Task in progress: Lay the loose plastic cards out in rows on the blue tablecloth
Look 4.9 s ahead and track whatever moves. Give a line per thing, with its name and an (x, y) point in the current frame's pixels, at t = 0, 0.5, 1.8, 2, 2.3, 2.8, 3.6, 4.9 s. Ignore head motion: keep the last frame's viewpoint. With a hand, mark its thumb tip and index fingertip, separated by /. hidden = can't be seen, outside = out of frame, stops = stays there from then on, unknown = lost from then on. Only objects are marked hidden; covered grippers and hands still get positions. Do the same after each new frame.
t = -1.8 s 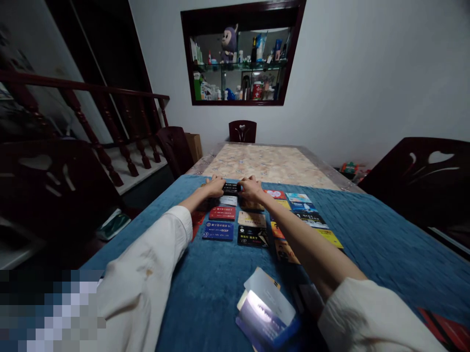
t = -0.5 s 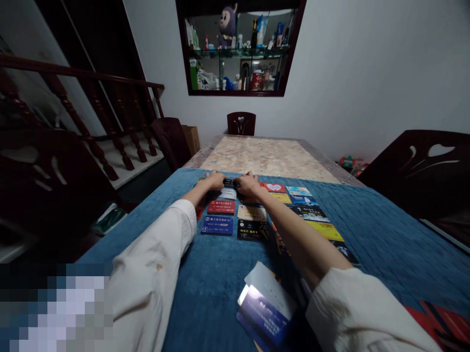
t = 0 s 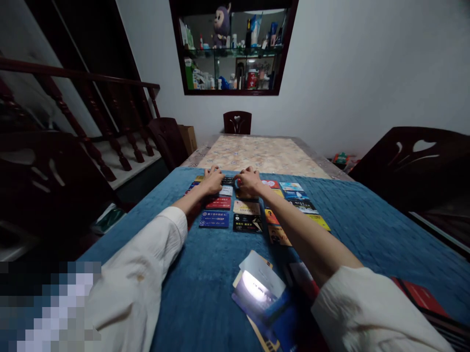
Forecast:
blue plastic card: (279, 315) (279, 315) (279, 315) (289, 308) (292, 310) (294, 309) (297, 289) (302, 279)
left hand: (219, 185)/(225, 183) (229, 195)/(234, 194) (296, 329)/(298, 303) (302, 350)/(305, 310) outside/(307, 319) outside/(305, 318) (302, 317)/(302, 309) (284, 297)/(291, 298)
right hand: (239, 184)/(234, 180) (252, 197)/(247, 194) (307, 327)/(284, 298) (312, 339)/(292, 302) (316, 343)/(297, 303) (323, 350)/(300, 307) (329, 307)/(309, 298) (346, 304)/(334, 302)

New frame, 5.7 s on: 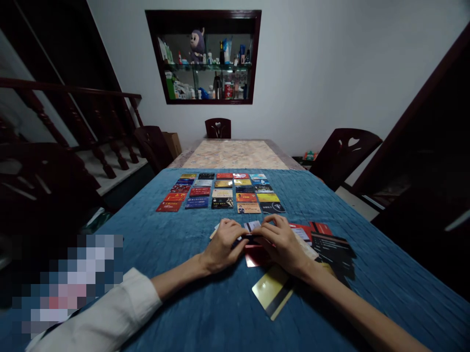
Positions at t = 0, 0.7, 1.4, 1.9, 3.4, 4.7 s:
blue plastic card: (252, 237) (251, 235) (251, 232) (250, 231) (219, 214) (197, 203)
left hand: (246, 239)/(251, 237) (239, 232)/(243, 233) (238, 230)/(244, 227) (238, 236)/(246, 223) (209, 223)/(218, 207) (186, 210)/(194, 203)
right hand: (257, 234)/(250, 235) (261, 237)/(252, 227) (265, 233)/(256, 223) (264, 235)/(255, 222) (230, 223)/(226, 207) (205, 210)/(206, 201)

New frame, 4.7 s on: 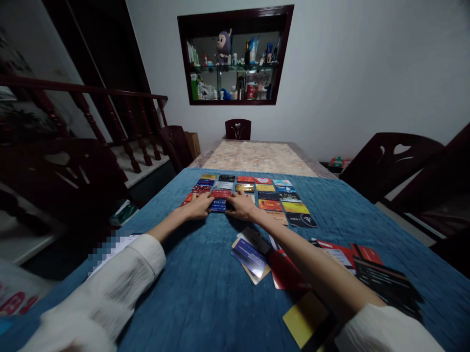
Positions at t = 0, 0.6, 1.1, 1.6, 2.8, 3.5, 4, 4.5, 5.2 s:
glossy navy plastic card: (250, 257) (250, 257) (250, 257) (250, 257) (250, 257) (246, 252) (245, 254) (246, 244) (250, 238)
left hand: (207, 211)/(215, 205) (207, 210)/(214, 206) (207, 211)/(213, 207) (207, 211)/(212, 208) (240, 251)/(249, 244) (235, 257)/(245, 251) (234, 259)/(240, 252) unknown
right hand: (226, 213)/(227, 203) (226, 211)/(227, 205) (225, 212)/(227, 205) (226, 213)/(226, 204) (260, 239)/(256, 231) (252, 272)/(255, 258) (258, 273)/(255, 257) (262, 247)/(259, 250) (266, 243)/(257, 234)

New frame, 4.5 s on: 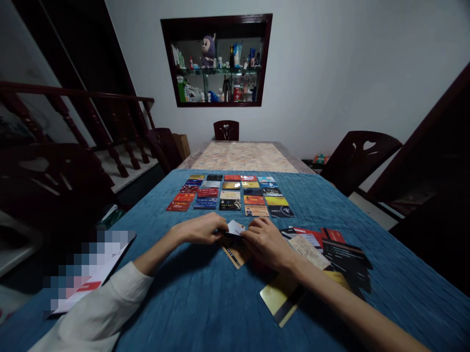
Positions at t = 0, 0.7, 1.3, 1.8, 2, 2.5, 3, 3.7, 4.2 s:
glossy navy plastic card: (233, 238) (236, 232) (236, 231) (238, 230) (240, 228) (241, 226) (236, 220) (211, 209) (207, 206)
right hand: (244, 237)/(242, 240) (249, 234)/(240, 226) (246, 236)/(240, 220) (250, 232)/(241, 220) (250, 230)/(243, 218) (252, 231)/(245, 217) (246, 228)/(240, 212) (220, 219)/(218, 205) (214, 212)/(213, 202)

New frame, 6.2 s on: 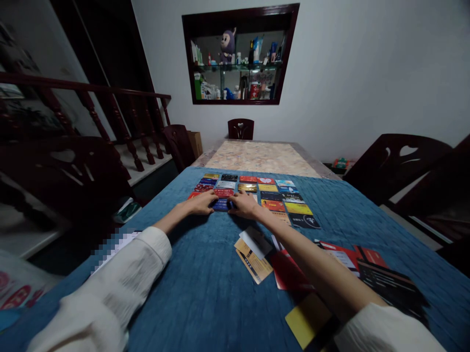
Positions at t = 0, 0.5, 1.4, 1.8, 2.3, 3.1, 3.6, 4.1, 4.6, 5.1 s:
red plastic card: (291, 272) (291, 272) (291, 272) (291, 272) (291, 272) (301, 270) (301, 267) (299, 260) (298, 258) (296, 256)
right hand: (229, 212)/(227, 203) (230, 212)/(228, 202) (234, 213)/(231, 202) (249, 222)/(247, 212) (282, 246)/(278, 237) (306, 269)/(296, 258) (307, 289)/(298, 273) (311, 264)/(295, 254) (311, 259)/(296, 245) (310, 259)/(296, 245)

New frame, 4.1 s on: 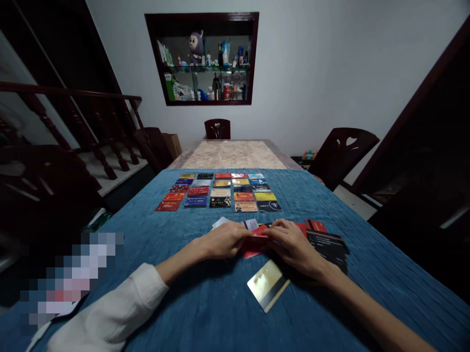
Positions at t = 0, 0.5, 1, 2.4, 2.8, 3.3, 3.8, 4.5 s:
left hand: (243, 243)/(255, 244) (243, 240)/(253, 239) (243, 240)/(256, 229) (246, 239)/(255, 229) (246, 241)/(255, 229) (247, 239)/(256, 227) (245, 237)/(254, 226) (245, 238)/(249, 223)
right hand: (270, 240)/(258, 235) (269, 237)/(258, 228) (269, 236)/(258, 227) (272, 236)/(257, 224) (272, 236)/(257, 225) (269, 238)/(259, 225) stops

